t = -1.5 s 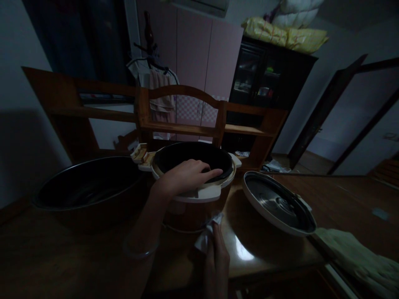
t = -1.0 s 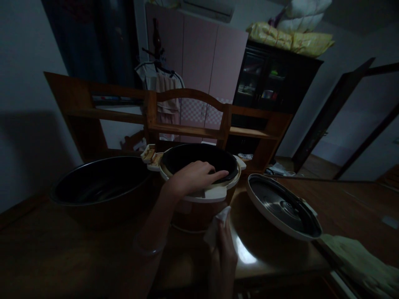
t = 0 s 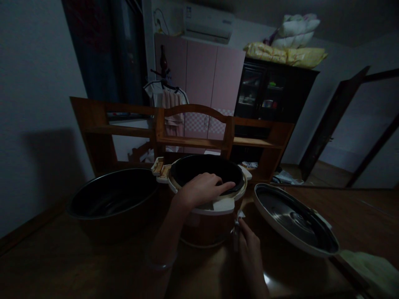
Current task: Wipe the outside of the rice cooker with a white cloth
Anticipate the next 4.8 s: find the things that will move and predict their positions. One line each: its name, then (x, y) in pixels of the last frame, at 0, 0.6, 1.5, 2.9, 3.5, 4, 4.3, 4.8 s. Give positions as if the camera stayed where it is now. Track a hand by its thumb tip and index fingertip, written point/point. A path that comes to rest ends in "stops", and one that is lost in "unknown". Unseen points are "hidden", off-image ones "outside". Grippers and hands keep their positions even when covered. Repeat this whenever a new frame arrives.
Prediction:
white cloth: (238, 226) (246, 191) (247, 196) (241, 211) (245, 204) (249, 200) (249, 189) (247, 200)
left hand: (234, 185)/(229, 189) (233, 185)/(229, 190) (234, 185)/(226, 190) (232, 187)/(231, 186) (231, 187)/(230, 186) (219, 187)/(230, 184) (213, 187)/(229, 183) (212, 187)/(229, 183)
right hand: (238, 227)/(235, 215) (246, 202)/(248, 187) (250, 194)/(247, 184) (244, 214)/(245, 202) (246, 214)/(248, 199) (254, 207)/(249, 193) (255, 198)/(251, 184) (252, 205)/(250, 193)

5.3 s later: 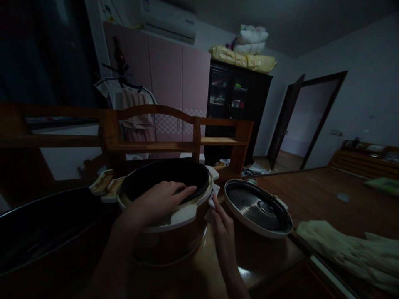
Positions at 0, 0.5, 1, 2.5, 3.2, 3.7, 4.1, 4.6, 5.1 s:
white cloth: (211, 203) (212, 197) (205, 208) (210, 217) (208, 233) (204, 239) (205, 223) (180, 240) (157, 250)
left hand: (178, 195)/(194, 187) (179, 195)/(194, 187) (178, 195)/(194, 187) (180, 195)/(193, 188) (180, 196)/(194, 188) (188, 191)/(193, 190) (187, 193)/(194, 188) (190, 191)/(194, 190) (191, 191)/(193, 191)
right hand: (215, 208)/(217, 193) (210, 209)/(216, 193) (203, 224)/(208, 204) (211, 218)/(211, 208) (209, 234)/(208, 222) (208, 242)/(206, 228) (212, 227)/(212, 209) (184, 263)/(176, 242) (168, 279)/(156, 249)

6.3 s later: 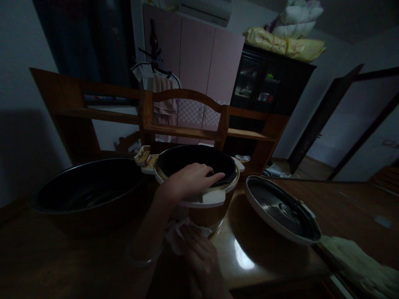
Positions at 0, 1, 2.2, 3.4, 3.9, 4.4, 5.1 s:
white cloth: (179, 235) (210, 244) (218, 226) (241, 210) (225, 202) (193, 219) (195, 222)
right hand: (190, 262)/(178, 237) (228, 237)/(216, 239) (217, 238)/(222, 219) (239, 226)/(245, 207) (220, 227)/(226, 203) (191, 249)/(189, 221) (203, 253)/(185, 230)

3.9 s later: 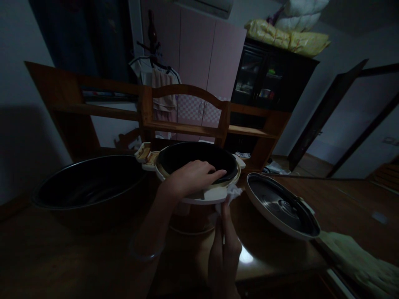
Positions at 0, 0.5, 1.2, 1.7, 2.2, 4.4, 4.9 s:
white cloth: (226, 199) (194, 215) (196, 218) (190, 232) (197, 241) (231, 220) (239, 211)
right hand: (221, 223)/(227, 200) (192, 245)/(190, 217) (204, 248)/(186, 226) (200, 260)/(183, 245) (210, 262)/(195, 254) (236, 222)/(229, 221) (241, 210)/(237, 203)

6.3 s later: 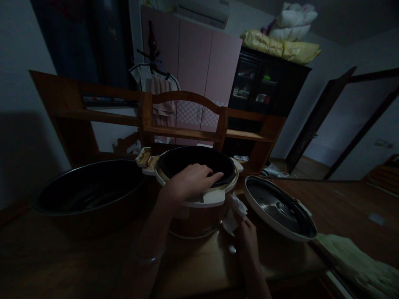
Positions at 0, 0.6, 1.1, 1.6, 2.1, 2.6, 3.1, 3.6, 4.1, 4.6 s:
white cloth: (234, 213) (236, 206) (235, 200) (237, 199) (239, 184) (236, 190) (238, 184) (231, 202) (229, 212) hidden
right hand: (236, 213)/(231, 210) (238, 205)/(230, 200) (230, 209)/(226, 202) (243, 211)/(230, 201) (236, 192)/(231, 188) (233, 196)/(232, 188) (236, 191)/(234, 182) (230, 206)/(223, 203) (227, 219)/(221, 209) unknown

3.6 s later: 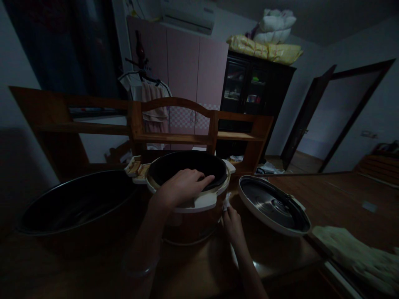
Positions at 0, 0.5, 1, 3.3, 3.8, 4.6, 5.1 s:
white cloth: (226, 203) (225, 213) hidden (222, 223) stops
right hand: (225, 208)/(219, 205) (223, 221)/(217, 212) unknown

